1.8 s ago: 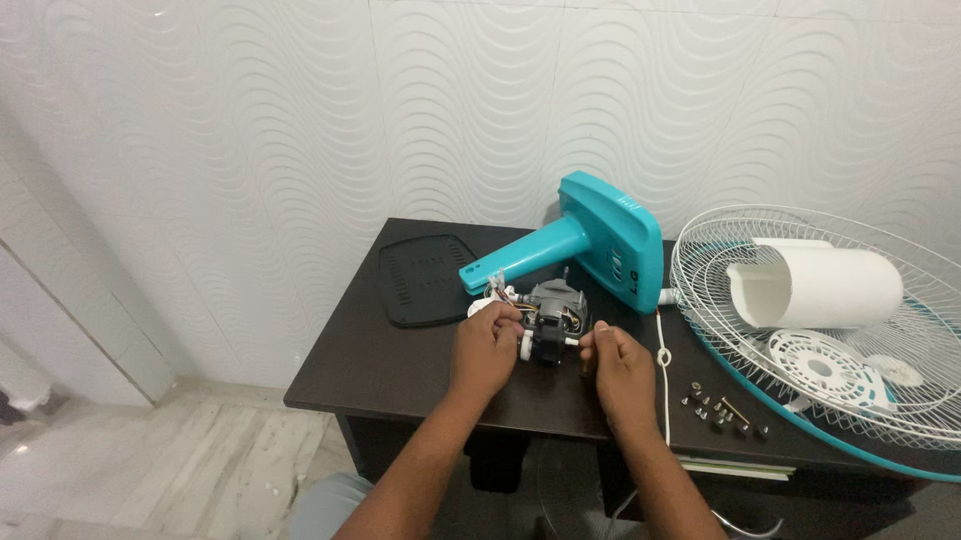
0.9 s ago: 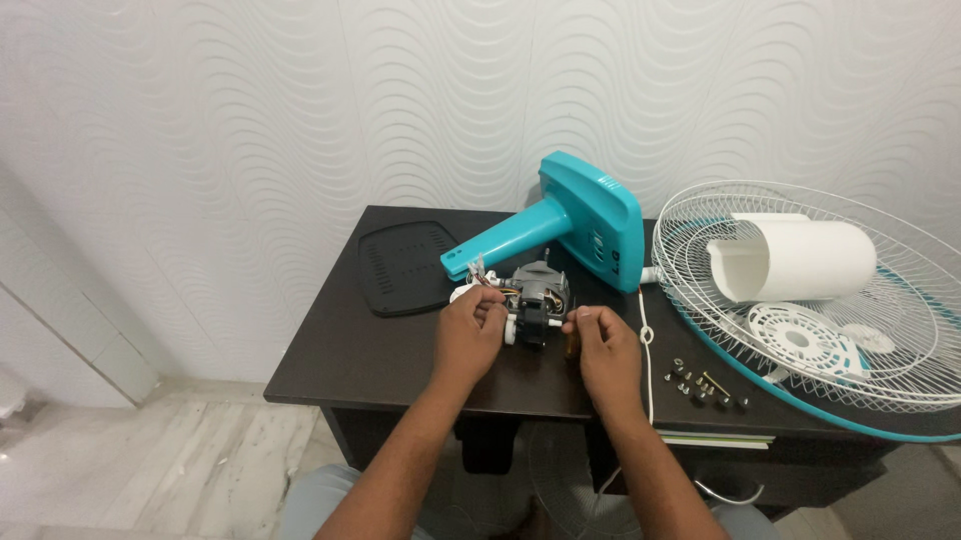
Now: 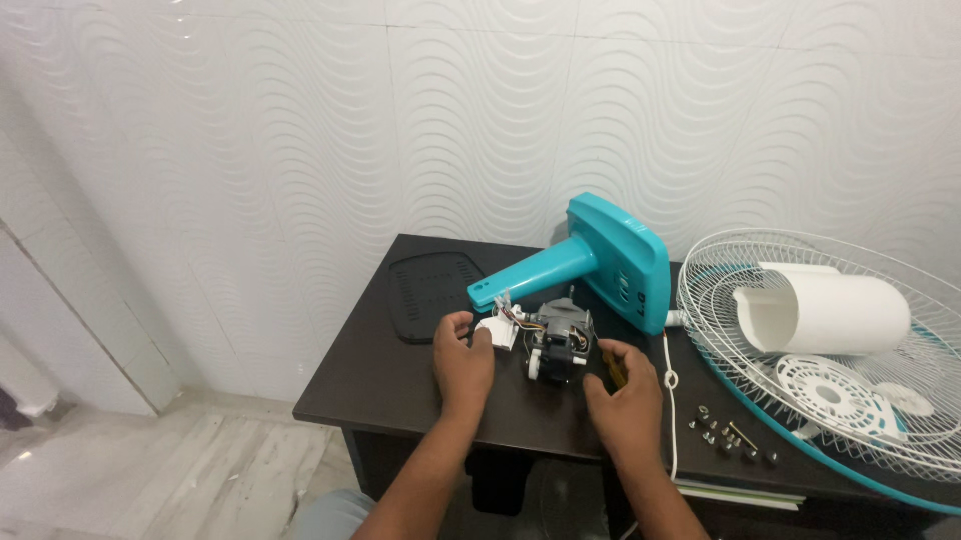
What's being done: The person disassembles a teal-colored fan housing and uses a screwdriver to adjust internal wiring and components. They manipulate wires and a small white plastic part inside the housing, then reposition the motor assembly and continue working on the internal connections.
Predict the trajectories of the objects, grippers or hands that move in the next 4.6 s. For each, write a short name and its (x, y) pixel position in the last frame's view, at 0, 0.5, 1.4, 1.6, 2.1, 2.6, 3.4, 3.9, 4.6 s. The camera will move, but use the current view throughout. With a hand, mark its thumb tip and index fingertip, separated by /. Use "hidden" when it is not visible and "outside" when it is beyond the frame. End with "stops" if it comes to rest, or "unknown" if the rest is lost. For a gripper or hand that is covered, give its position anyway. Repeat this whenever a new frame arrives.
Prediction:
teal fan base housing: (601, 261) (601, 261) (601, 261) (594, 259) (604, 266) (597, 270) (568, 251) (567, 236) (536, 266)
fan motor with white bracket: (557, 339) (547, 338) (565, 334) (568, 336) (559, 343) (557, 353) (562, 397) (589, 421) (638, 436)
yellow-handled screwdriver: (613, 364) hidden hidden hidden hidden hidden (599, 346) stops
white knotted power cord: (671, 382) (671, 382) (671, 382) (671, 382) (671, 382) (671, 382) (655, 369) (655, 360) (621, 338)
left hand: (483, 329)/(469, 315) (496, 351)/(480, 318) (482, 335)/(462, 306) (467, 312)/(456, 303) (447, 292)/(472, 295) (468, 252)/(501, 314) (500, 292)/(508, 319) (492, 308)/(505, 331) (495, 299)/(518, 321)
right hand: (589, 380)/(605, 346) (521, 381)/(567, 290) (540, 362)/(584, 312) (544, 360)/(581, 311) (538, 384)/(571, 316) (549, 396)/(571, 321) (560, 456)/(580, 358) (593, 496)/(604, 375) (619, 503)/(658, 391)

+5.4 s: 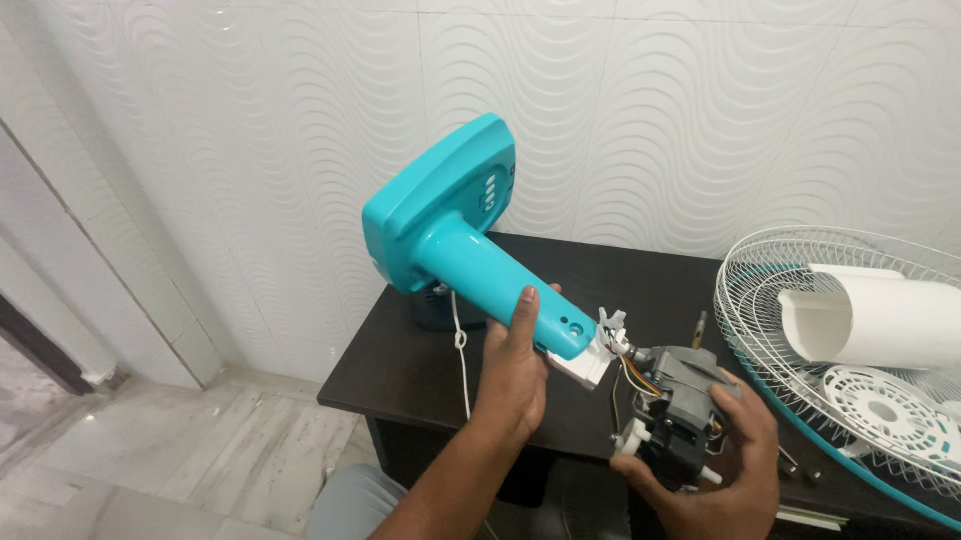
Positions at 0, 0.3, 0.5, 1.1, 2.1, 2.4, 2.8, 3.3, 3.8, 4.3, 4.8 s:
teal fan base housing: (458, 235) (437, 237) (420, 241) (407, 277) (415, 278) (411, 279) (413, 277) (410, 280) (406, 276) (432, 279) (460, 281)
fan motor with white bracket: hidden hidden hidden (601, 350) (608, 348) (609, 350) (609, 351) (610, 351) (615, 297) (615, 289) (623, 282)
white knotted power cord: (459, 341) (445, 343) (439, 340) (423, 354) (429, 352) (429, 352) (429, 352) (429, 352) (427, 357) (435, 362) (436, 385)
left hand: (527, 293)/(527, 282) (525, 294)/(517, 283) (514, 293)/(500, 283) (503, 315)/(498, 307) (511, 323)/(499, 315) (511, 324)/(502, 319) (513, 327)/(500, 323) (504, 326)/(495, 320) (518, 298)/(519, 298) (545, 294)/(540, 292) (570, 293)/(546, 293)
right hand: (614, 455)/(715, 385) (596, 444)/(697, 379) (588, 436)/(683, 362) (570, 437)/(634, 350) (581, 434)/(651, 355) (579, 438)/(646, 355) (581, 437)/(654, 355) (580, 440)/(646, 358) (621, 366)/(656, 295) (640, 332)/(664, 277) (657, 316)/(674, 282)

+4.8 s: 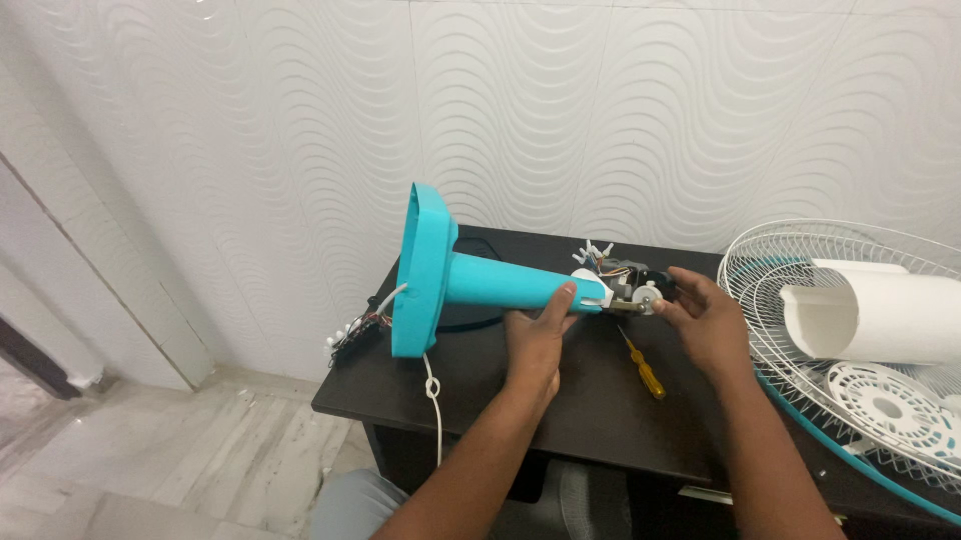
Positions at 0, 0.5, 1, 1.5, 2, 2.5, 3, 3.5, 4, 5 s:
teal fan base housing: (455, 278) (490, 291) (512, 308) (542, 306) (575, 298) (587, 298) (630, 332) (641, 330) (653, 337) (653, 337)
fan motor with white bracket: (631, 285) (649, 238) stops
yellow-handled screwdriver: (643, 366) (638, 359) (660, 322) (627, 322) (681, 318) (688, 329) (723, 353) (770, 385) (650, 347) (666, 349)
black switch block with white buttons: (353, 336) (353, 336) (353, 336) (353, 336) (459, 344) (479, 351) (522, 369) (592, 350) (629, 403) (637, 391)
white cylindrical capacitor: hidden hidden hidden hidden hidden hidden (513, 332) (513, 332) (513, 332) (500, 373)
white knotted power cord: (432, 387) (443, 398) (450, 399) (458, 401) (458, 401) (486, 399) (550, 404) (497, 442) (450, 477) (450, 477)
left hand: (568, 288)/(543, 287) (611, 301)/(598, 294) (633, 318)/(639, 337) (646, 451)/(667, 430) (483, 343)/(469, 328) (503, 368)/(470, 319) (535, 398)/(516, 330) (587, 378)/(583, 311) (580, 462)/(587, 379) (507, 387)/(506, 359)
right hand: (657, 309)/(673, 273) (629, 382)/(653, 364) (628, 361)/(608, 354) (564, 350)/(607, 329) (623, 347)/(654, 320) (627, 364)/(653, 329) (698, 384)/(707, 360) (684, 379)/(714, 354) (594, 410)/(607, 357) (603, 400)/(616, 360)

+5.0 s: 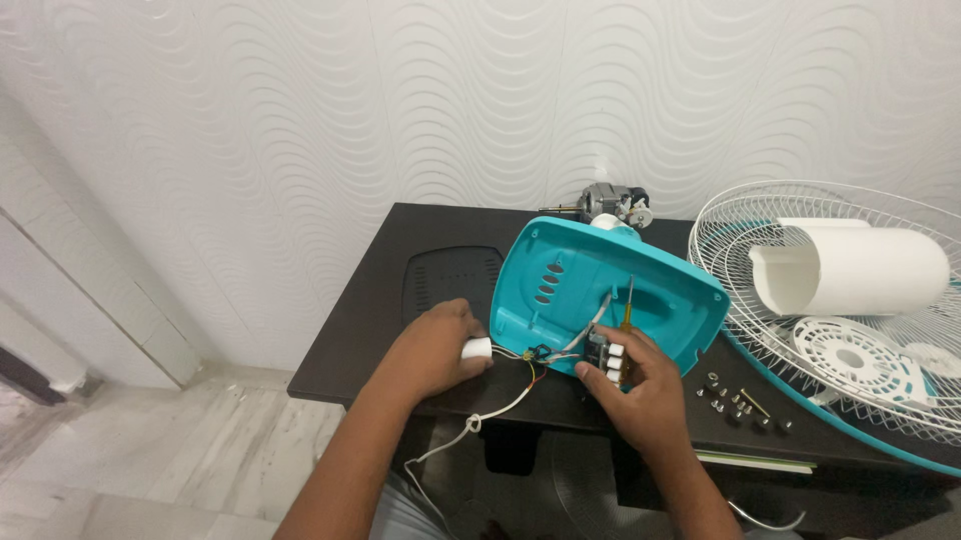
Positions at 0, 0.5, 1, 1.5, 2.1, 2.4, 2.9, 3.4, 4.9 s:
yellow-handled screwdriver: (628, 312) (693, 322) (671, 315) (667, 327) (665, 315) (672, 316) (692, 326) (691, 317) (809, 374)
black switch block with white buttons: (607, 357) (643, 349) (639, 346) (644, 365) (632, 394) stops
white cylindrical capacitor: (476, 349) (547, 336) (606, 316) (622, 327) (619, 329) (624, 331) (630, 328) stops
white knotted power cord: (475, 423) (551, 433) (555, 432) (580, 446) (610, 465) stops
left hand: (486, 364)/(484, 337) (558, 352)/(545, 318) (614, 337)/(599, 298) (624, 344)/(614, 312) (624, 344)/(617, 312) (620, 346)/(619, 314) (618, 349)/(609, 303) (625, 340)/(613, 310) (619, 334)/(611, 304)
right hand: (580, 370)/(591, 330) (622, 352)/(665, 307) (638, 361)/(658, 299) (631, 376)/(650, 319) (635, 340)/(638, 317) (627, 344)/(640, 314) (634, 344)/(658, 315) (637, 340)/(652, 320) (761, 395)/(767, 374)

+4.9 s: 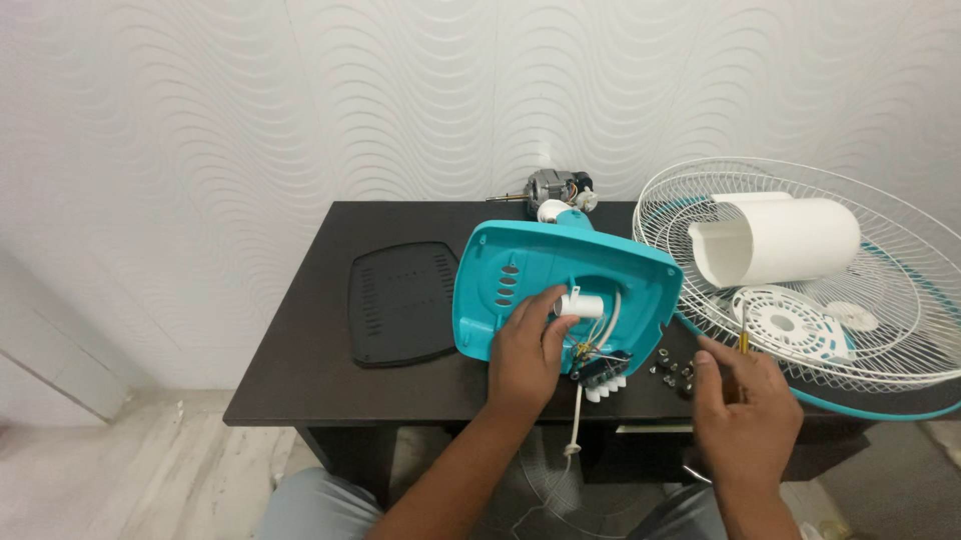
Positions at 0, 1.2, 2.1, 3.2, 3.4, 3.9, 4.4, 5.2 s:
yellow-handled screwdriver: (743, 336) (692, 346) (615, 277) (610, 278) (612, 279) (601, 283) (609, 296) (604, 294)
white cylindrical capacitor: (581, 306) (571, 300) (562, 299) stops
small metal screw: hidden (666, 373) (573, 306) hidden hidden (565, 297) stops
left hand: (570, 317)/(561, 288) (567, 315)/(553, 284) (562, 313)/(553, 281) (557, 318)/(554, 285) (559, 317)/(555, 286) (553, 316)/(551, 284) (551, 316)/(541, 284) (554, 293)/(564, 215)
right hand: (703, 361)/(707, 340) (671, 387)/(674, 373) (578, 311)/(579, 293) (572, 309)/(574, 298) (572, 308)/(574, 297) (567, 305)/(568, 290) (571, 300)/(574, 293) (567, 296)/(570, 290)

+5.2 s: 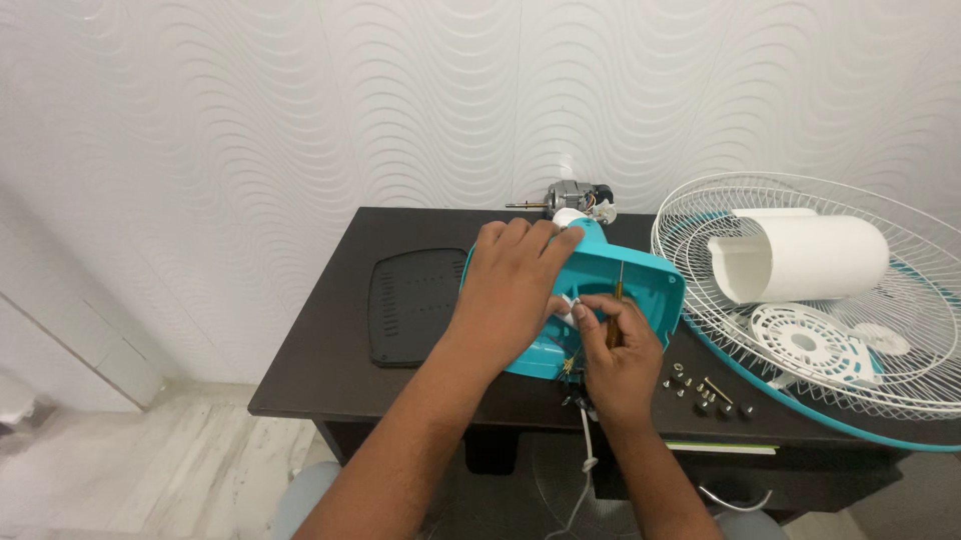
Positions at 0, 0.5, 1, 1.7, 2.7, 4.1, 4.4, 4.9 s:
yellow-handled screwdriver: (617, 307) (616, 306) (612, 306) (620, 298) (586, 347) (599, 342) (597, 346) (586, 334)
right hand: (579, 308)/(583, 302) (578, 308)/(582, 302) (574, 306)/(576, 298) (613, 349)/(613, 295) (580, 364)/(594, 354) (589, 354)/(609, 343) (581, 348)/(600, 331) (597, 352)/(587, 346)

